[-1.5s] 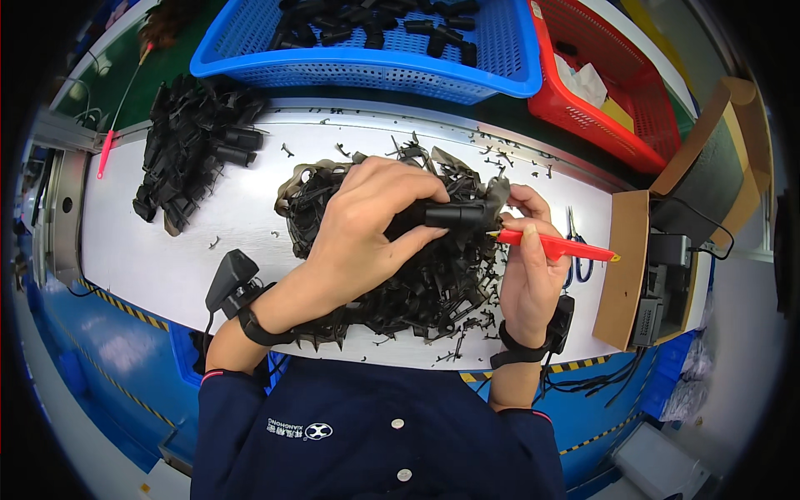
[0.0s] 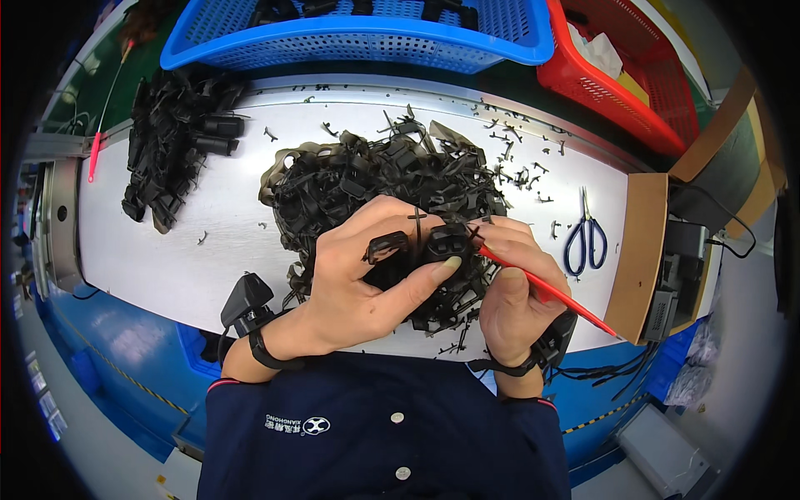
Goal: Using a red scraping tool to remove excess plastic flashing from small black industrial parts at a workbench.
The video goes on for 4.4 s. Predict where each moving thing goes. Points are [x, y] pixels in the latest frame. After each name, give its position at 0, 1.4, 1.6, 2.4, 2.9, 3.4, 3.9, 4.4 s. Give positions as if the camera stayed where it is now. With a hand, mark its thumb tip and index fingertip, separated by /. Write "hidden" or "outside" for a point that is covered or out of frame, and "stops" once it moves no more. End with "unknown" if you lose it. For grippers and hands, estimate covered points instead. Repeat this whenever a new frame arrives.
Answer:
red scraping tool: [546, 289] [557, 263] [508, 261] [503, 254] [507, 310] [549, 279] [547, 294] [535, 283]
black molded plastic part: [444, 244] [395, 287] [356, 282] [426, 269] [425, 263] [420, 253] [419, 240] [427, 257]
left hand: [441, 270]/[438, 231] [444, 324]/[441, 223] [423, 283]/[418, 196] [410, 245]/[426, 194] [412, 245]/[425, 195] [429, 275]/[439, 240] [420, 268]/[413, 211] [434, 283]/[428, 227]
right hand: [499, 280]/[485, 245] [519, 201]/[524, 194] [444, 233]/[446, 227] [491, 247]/[455, 258] [452, 272]/[450, 252] [509, 251]/[505, 221] [526, 294]/[499, 266] [508, 284]/[478, 259]

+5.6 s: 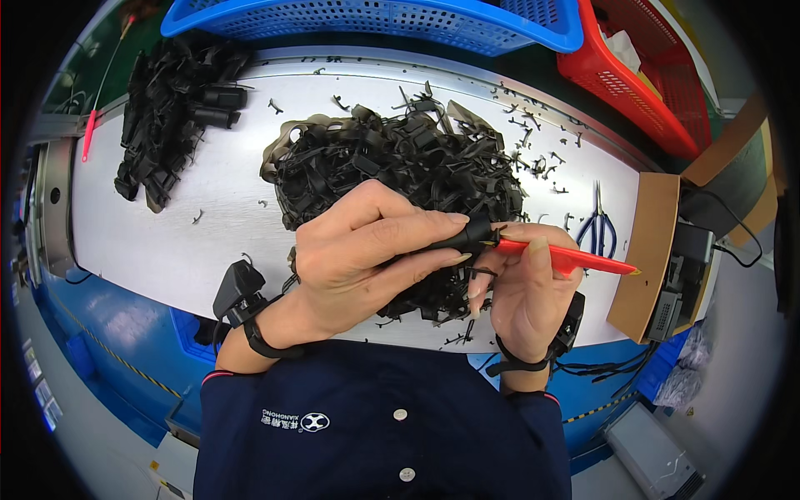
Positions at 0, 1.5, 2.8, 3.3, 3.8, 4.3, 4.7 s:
red scraping tool: [565, 256] [571, 259] [603, 218] [533, 204] [560, 202] [547, 202] [539, 203]
black molded plastic part: [460, 235] [480, 204] hidden outside stops
left hand: [444, 253]/[458, 215] [372, 212]/[406, 151] [412, 184]/[426, 151] [386, 197]/[420, 141] [208, 133]/[201, 79] [148, 67]/[142, 67] unknown
right hand: [541, 245]/[506, 230] [511, 243]/[503, 232] [585, 186]/[560, 169] [485, 199]/[473, 198] [530, 187]/[512, 185] [513, 188]/[495, 181] [503, 189]/[486, 184]

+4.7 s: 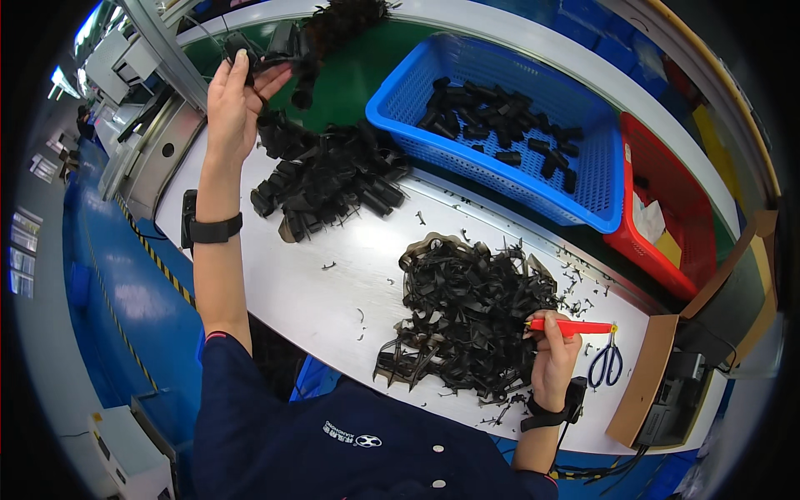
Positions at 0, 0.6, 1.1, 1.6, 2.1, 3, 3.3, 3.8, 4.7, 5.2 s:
red scraping tool: [571, 327] [606, 371] [630, 367] [653, 370] [658, 357] [638, 365] [562, 363] [583, 358] [561, 374] [553, 382]
strip of joined black plastic parts: [280, 56] [561, 281] [603, 342] [637, 340] [634, 323] [566, 320] stops
black molded plastic part: [238, 56] [484, 191] [557, 310] [514, 306] [494, 298] [497, 350] [505, 337] [510, 317] [511, 327] [507, 329]
left hand: [242, 54]/[262, 52] [438, 182]/[504, 194] [506, 367]/[527, 322] [504, 332]/[522, 293] [484, 313]/[501, 253] [503, 321]/[503, 322] [515, 304]/[530, 303] [514, 339]/[521, 306] [508, 344]/[513, 316] [508, 344]/[510, 317]
right hand: [551, 316]/[541, 311] [595, 381]/[576, 376] [633, 383]/[619, 382] [659, 375]/[660, 367] [662, 359]/[664, 346] [612, 345]/[605, 341] [511, 371]/[507, 364] [547, 357]/[542, 344] [524, 347]/[536, 332] [514, 351]/[531, 334]

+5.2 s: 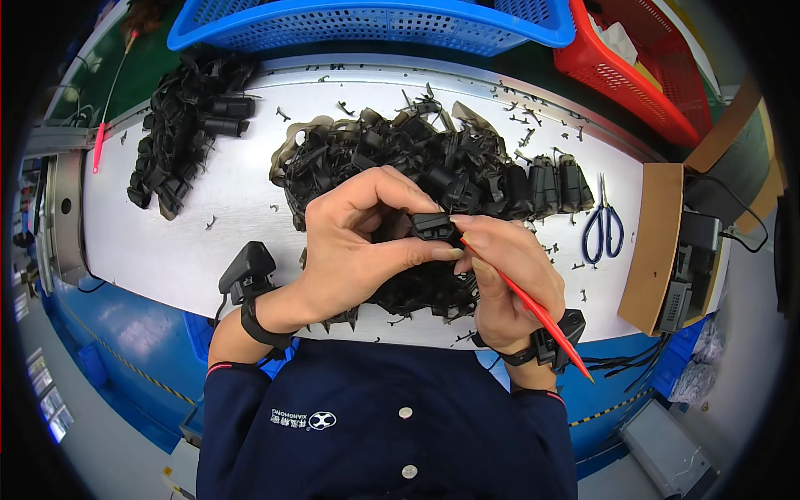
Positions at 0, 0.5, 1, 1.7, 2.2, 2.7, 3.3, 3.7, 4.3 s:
red scraping tool: [528, 302] [513, 317] [552, 286] [571, 235] [560, 244] [544, 269] [552, 287] [509, 380] [488, 388]
black molded plastic part: [432, 227] [433, 231] [448, 266] [404, 264] [449, 256] [425, 259] [454, 294] [454, 310] [444, 333]
left hand: [442, 249]/[429, 209] [451, 257]/[450, 234] [466, 308]/[458, 253] [458, 279]/[446, 221] [462, 245]/[454, 208] [428, 350]/[478, 183] [484, 354]/[494, 217] [442, 330]/[495, 204] [429, 355]/[522, 239]
right hand: [454, 259]/[469, 231] [472, 230]/[483, 210] [532, 200]/[534, 184] [513, 206]/[506, 196] [548, 244]/[508, 237] [453, 311]/[447, 300] [454, 322]/[453, 299] [455, 314]/[472, 307] [455, 314]/[457, 302]

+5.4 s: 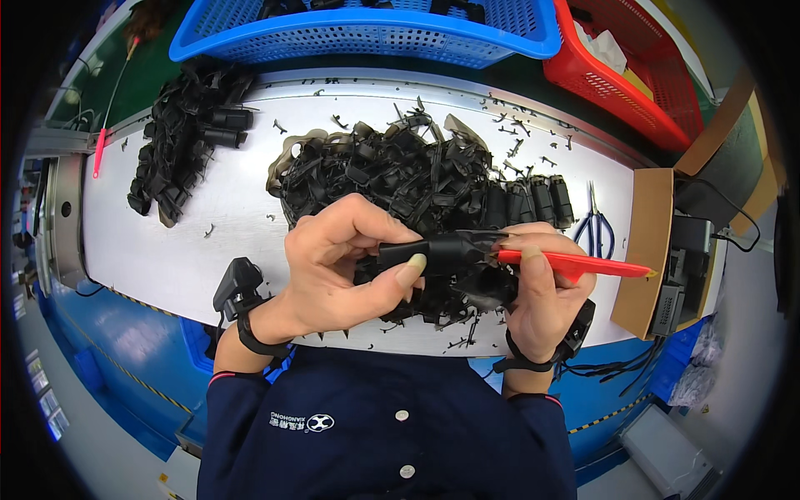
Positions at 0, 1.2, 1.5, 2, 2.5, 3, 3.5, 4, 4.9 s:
red scraping tool: [575, 264] [560, 261] [562, 267] [538, 260] [579, 282] [551, 272] [545, 267] [551, 249] [563, 255]
black molded plastic part: [428, 255] [449, 237] [448, 238] [453, 262] [426, 241] [438, 244] [439, 242] [447, 232] [453, 255]
left hand: [414, 271]/[406, 239] [440, 257]/[436, 234] [437, 257]/[435, 239] [428, 277]/[433, 263] [415, 270]/[410, 236] [429, 269]/[435, 230] [431, 264]/[436, 232] [424, 252]/[440, 235] [420, 284]/[433, 270]
right hand: [529, 251]/[510, 244] [524, 254]/[508, 237] [500, 249]/[499, 230] [476, 212]/[481, 204] [543, 278]/[515, 260] [512, 270]/[485, 252] [503, 262]/[488, 244] [522, 240]/[490, 230] [542, 253]/[506, 246]

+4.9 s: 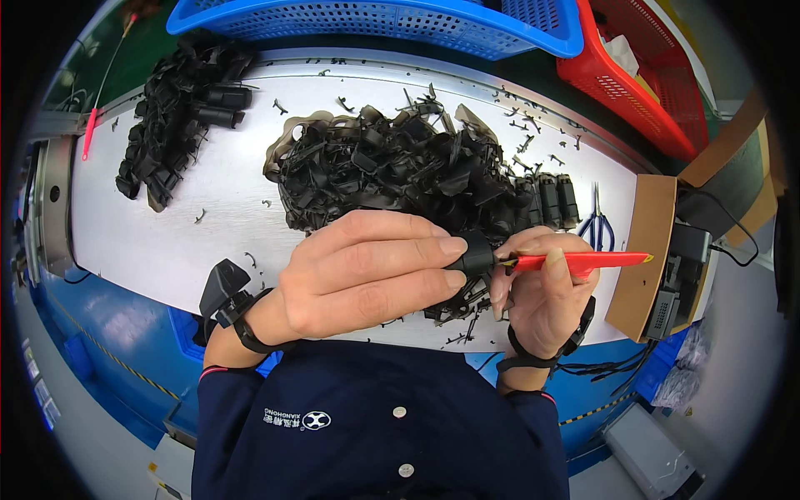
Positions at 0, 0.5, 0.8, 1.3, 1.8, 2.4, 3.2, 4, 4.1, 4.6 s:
red scraping tool: [579, 260] [571, 263] [571, 263] [540, 291] [565, 291] [557, 287] [582, 253] [586, 243] [583, 244] [577, 245]
black molded plastic part: [468, 254] [465, 249] [464, 247] [462, 250] [451, 254] [435, 242] [443, 251] [425, 149] [443, 180] [481, 223]
left hand: [430, 282]/[448, 270] [432, 282]/[447, 275] [431, 281]/[446, 273] [431, 278]/[446, 274] [439, 279]/[441, 246] [425, 251]/[408, 222] [439, 268]/[440, 230] [394, 156]/[410, 134] [375, 139]/[397, 174] [425, 204]/[432, 196]
right hand: [559, 257]/[522, 247] [557, 259]/[512, 245] [550, 253]/[511, 242] [489, 236]/[496, 216] [501, 286]/[487, 268] [493, 280]/[484, 260] [555, 234]/[533, 220] [537, 211]/[528, 197] [531, 214]/[519, 201] [518, 215]/[506, 204]

